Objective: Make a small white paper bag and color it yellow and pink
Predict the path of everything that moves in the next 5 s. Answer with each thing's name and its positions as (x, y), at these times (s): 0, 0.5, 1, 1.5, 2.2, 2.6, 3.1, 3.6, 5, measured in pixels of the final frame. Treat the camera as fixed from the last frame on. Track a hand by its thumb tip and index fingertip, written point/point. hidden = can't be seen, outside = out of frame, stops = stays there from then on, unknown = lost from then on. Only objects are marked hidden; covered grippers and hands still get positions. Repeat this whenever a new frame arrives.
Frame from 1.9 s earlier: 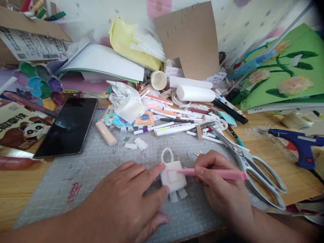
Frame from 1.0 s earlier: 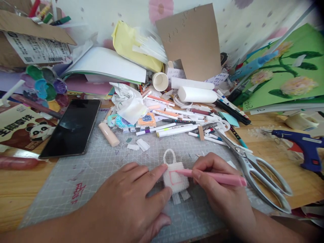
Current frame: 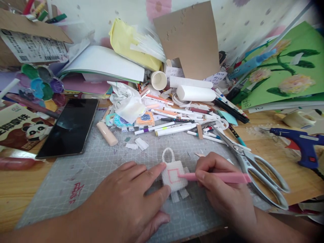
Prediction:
pink marker pen: (216, 177) (218, 178) (215, 176) (214, 175) (214, 179) (214, 179) (213, 178) (211, 181) (207, 182)
right hand: (197, 170)/(202, 182) (197, 170)/(203, 183) (195, 168)/(200, 181) (195, 168)/(200, 181) (193, 170)/(198, 181) (193, 171)/(198, 182) (192, 171)/(198, 183) (191, 176)/(196, 186) (188, 176)/(191, 184)

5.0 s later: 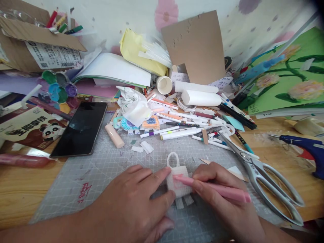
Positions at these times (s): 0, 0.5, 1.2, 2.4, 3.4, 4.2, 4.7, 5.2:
pink marker pen: (214, 188) (215, 185) (216, 192) (216, 194) (218, 194) (222, 187) (216, 187) (220, 188)
right hand: (194, 181)/(197, 190) (197, 175)/(200, 188) (195, 184)/(200, 197) (194, 187)/(199, 199) (200, 183)/(205, 195) (199, 179)/(207, 192) (199, 178)/(205, 190) (201, 179)/(209, 191)

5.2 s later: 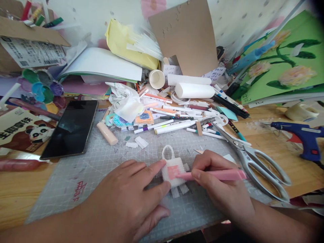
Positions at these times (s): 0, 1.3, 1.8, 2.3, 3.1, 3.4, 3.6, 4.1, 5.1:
pink marker pen: (212, 175) (213, 176) (215, 169) (215, 169) (215, 176) (214, 176) (218, 173) (215, 171) (214, 176)
right hand: (195, 169)/(203, 180) (194, 168)/(201, 179) (196, 160)/(200, 172) (197, 161)/(202, 172) (196, 169)/(203, 181) (195, 169)/(203, 181) (198, 165)/(204, 177) (196, 162)/(201, 174) (194, 167)/(199, 179)

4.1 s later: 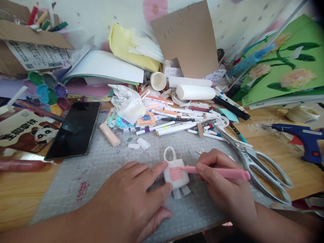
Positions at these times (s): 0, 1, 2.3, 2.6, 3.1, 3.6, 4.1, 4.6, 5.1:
pink marker pen: (217, 172) (216, 178) (205, 175) (211, 174) (216, 172) (207, 174) (208, 173) (211, 172) (216, 171)
right hand: (198, 164)/(203, 176) (195, 169)/(200, 180) (188, 171)/(192, 177) (193, 166)/(197, 177) (199, 164)/(202, 175) (189, 168)/(193, 176) (190, 168)/(192, 175) (193, 164)/(197, 176) (198, 162)/(202, 175)

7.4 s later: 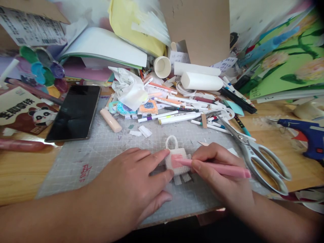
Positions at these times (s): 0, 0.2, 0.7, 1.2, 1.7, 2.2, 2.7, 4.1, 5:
pink marker pen: (215, 167) (208, 165) (208, 164) (209, 168) (211, 170) (216, 167) (214, 165) (215, 166) (217, 166)
right hand: (192, 159)/(197, 167) (190, 160)/(194, 166) (190, 158)/(194, 164) (190, 161)/(193, 169) (193, 164)/(198, 173) (197, 159)/(202, 170) (197, 157)/(202, 167) (194, 160)/(200, 169) (199, 157)/(205, 168)

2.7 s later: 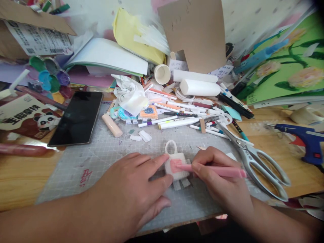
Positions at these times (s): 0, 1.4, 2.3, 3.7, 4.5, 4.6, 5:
pink marker pen: (212, 170) (214, 171) (216, 171) (215, 167) (217, 167) (216, 166) (216, 165)

